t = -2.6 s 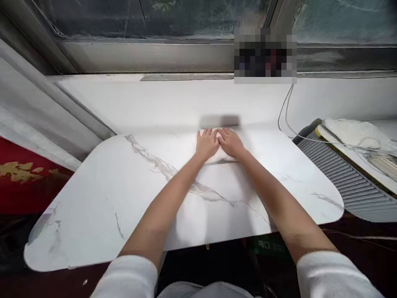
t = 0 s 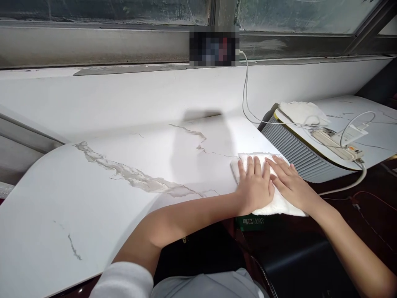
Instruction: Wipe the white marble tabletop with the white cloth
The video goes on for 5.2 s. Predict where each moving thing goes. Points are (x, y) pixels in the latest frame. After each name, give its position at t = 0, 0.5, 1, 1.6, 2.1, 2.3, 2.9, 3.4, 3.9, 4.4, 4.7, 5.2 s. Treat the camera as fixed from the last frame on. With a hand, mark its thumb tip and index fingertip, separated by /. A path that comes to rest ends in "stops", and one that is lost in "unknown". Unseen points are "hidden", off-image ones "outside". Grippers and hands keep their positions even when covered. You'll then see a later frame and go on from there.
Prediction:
folded white cloth: (270, 185) (237, 138) (222, 135) (190, 196) (166, 142) (164, 142) (136, 223) (114, 152) (67, 175) (65, 219) (69, 237) (90, 204)
left hand: (271, 181)/(266, 163) (238, 131)/(236, 123) (221, 129)/(220, 121) (187, 189)/(191, 170) (159, 136)/(163, 128) (158, 136)/(162, 128) (127, 217)/(137, 193) (105, 145)/(113, 136) (53, 170)/(64, 158) (52, 215)/(64, 193) (59, 232)/(70, 206) (76, 200)/(86, 181)
right hand: (270, 175)/(264, 160) (239, 128)/(237, 121) (222, 128)/(222, 120) (190, 188)/(191, 168) (166, 135)/(165, 127) (165, 136)/(164, 127) (138, 221)/(138, 192) (110, 147)/(115, 135) (55, 173)/(66, 156) (56, 218)/(63, 191) (60, 237)/(66, 206) (85, 198)/(89, 181)

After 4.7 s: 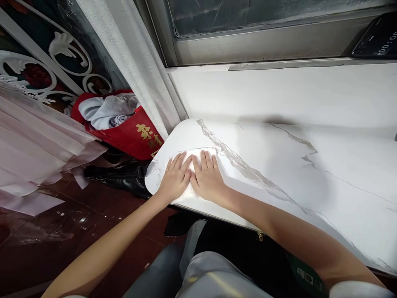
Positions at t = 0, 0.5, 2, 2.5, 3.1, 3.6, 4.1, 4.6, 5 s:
folded white cloth: (190, 176) (200, 162) (251, 197) (266, 152) (268, 140) (287, 190) (317, 194) (318, 146) (320, 158)
left hand: (188, 171)/(192, 158) (197, 156)/(201, 146) (252, 192)/(252, 172) (266, 146)/(270, 136) (269, 133)/(271, 125) (292, 181)/(291, 166) (322, 190)/(320, 170) (327, 139)/(326, 130) (329, 151)/(324, 139)
right hand: (190, 174)/(193, 157) (202, 157)/(203, 147) (255, 193)/(252, 171) (269, 146)/(268, 135) (274, 136)/(272, 126) (295, 185)/(293, 167) (321, 188)/(315, 170) (329, 139)/(324, 129) (329, 150)/(325, 139)

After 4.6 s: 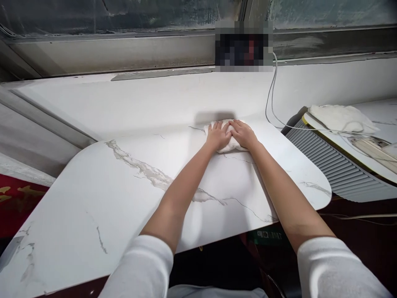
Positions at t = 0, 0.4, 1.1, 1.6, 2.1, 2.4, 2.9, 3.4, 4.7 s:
folded white cloth: (228, 137) (231, 147) (285, 200) (267, 145) (255, 138) (256, 161) (243, 194) (218, 138) (203, 198)
left hand: (230, 131)/(229, 122) (232, 141)/(229, 131) (290, 197)/(281, 173) (267, 140)/(266, 130) (256, 133)/(255, 125) (257, 156)/(255, 142) (243, 190)/(242, 170) (216, 132)/(218, 125) (200, 195)/(201, 173)
right hand: (232, 129)/(229, 122) (233, 139)/(230, 130) (288, 192)/(281, 171) (268, 137)/(267, 129) (258, 132)/(256, 123) (259, 152)/(256, 141) (244, 185)/(241, 166) (221, 131)/(219, 124) (203, 192)/(202, 171)

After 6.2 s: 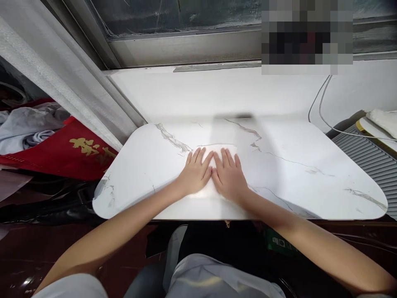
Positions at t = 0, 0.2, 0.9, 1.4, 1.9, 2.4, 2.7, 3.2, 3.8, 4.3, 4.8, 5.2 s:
folded white cloth: (210, 172) (202, 194) (184, 140) (168, 135) (149, 151) (145, 204) (154, 185) (186, 136) (193, 154) (207, 193) (213, 137) (214, 132)
left hand: (210, 167)/(211, 153) (201, 190)/(203, 171) (181, 132)/(182, 126) (165, 127)/(166, 122) (146, 145)/(146, 137) (143, 199)/(143, 181) (150, 177)/(150, 164) (183, 130)/(184, 123) (188, 146)/(187, 137) (206, 188)/(207, 169) (209, 131)/(211, 125) (213, 125)/(215, 119)
right hand: (213, 168)/(214, 153) (205, 195)/(202, 173) (185, 135)/(184, 128) (168, 128)/(169, 123) (149, 147)/(149, 138) (145, 202)/(143, 182) (153, 179)/(151, 163) (187, 131)/(187, 124) (194, 148)/(192, 138) (211, 189)/(204, 171) (215, 132)/(212, 125) (218, 126)/(215, 120)

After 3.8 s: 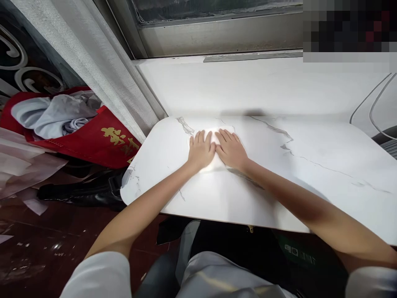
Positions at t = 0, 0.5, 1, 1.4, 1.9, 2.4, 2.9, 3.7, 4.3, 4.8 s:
folded white cloth: (215, 151) (233, 195) (236, 135) (238, 129) (248, 153) (266, 193) (271, 136) (278, 145) (323, 205) (314, 140)
left hand: (212, 143)/(210, 133) (233, 189)/(233, 169) (234, 128)/(235, 121) (238, 122)/(239, 116) (248, 145)/(247, 134) (268, 186)/(268, 169) (272, 128)/(273, 122) (281, 139)/(278, 128) (331, 198)/(321, 173) (321, 132)/(316, 123)
right hand: (218, 145)/(215, 134) (238, 191)/(230, 170) (240, 129)/(236, 122) (244, 123)/(239, 117) (253, 145)/(250, 135) (273, 186)/(267, 168) (278, 128)/(273, 121) (284, 139)/(280, 128) (331, 196)/(321, 173) (325, 133)/(317, 124)

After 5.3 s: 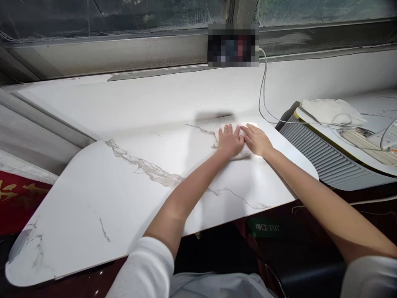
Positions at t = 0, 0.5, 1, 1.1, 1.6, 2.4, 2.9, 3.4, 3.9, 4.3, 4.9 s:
folded white cloth: (242, 142) (287, 188) (265, 147) (254, 139) (245, 128) (249, 183) (238, 164) (219, 132) (218, 137) (222, 192) (197, 163)
left hand: (241, 136)/(238, 127) (292, 182)/(282, 163) (263, 140)/(264, 131) (254, 132)/(255, 124) (245, 121)/(243, 116) (250, 176)/(246, 159) (237, 158)/(236, 146) (218, 125)/(218, 119) (217, 130)/(217, 123) (222, 186)/(222, 167) (194, 153)/(194, 143)
right hand: (245, 135)/(241, 128) (293, 183)/(283, 164) (267, 138)/(265, 131) (259, 130)/(255, 124) (248, 121)/(245, 115) (252, 175)/(248, 159) (240, 157)/(238, 146) (222, 124)/(218, 119) (221, 129)/(218, 123) (225, 184)/(220, 166) (199, 156)/(196, 143)

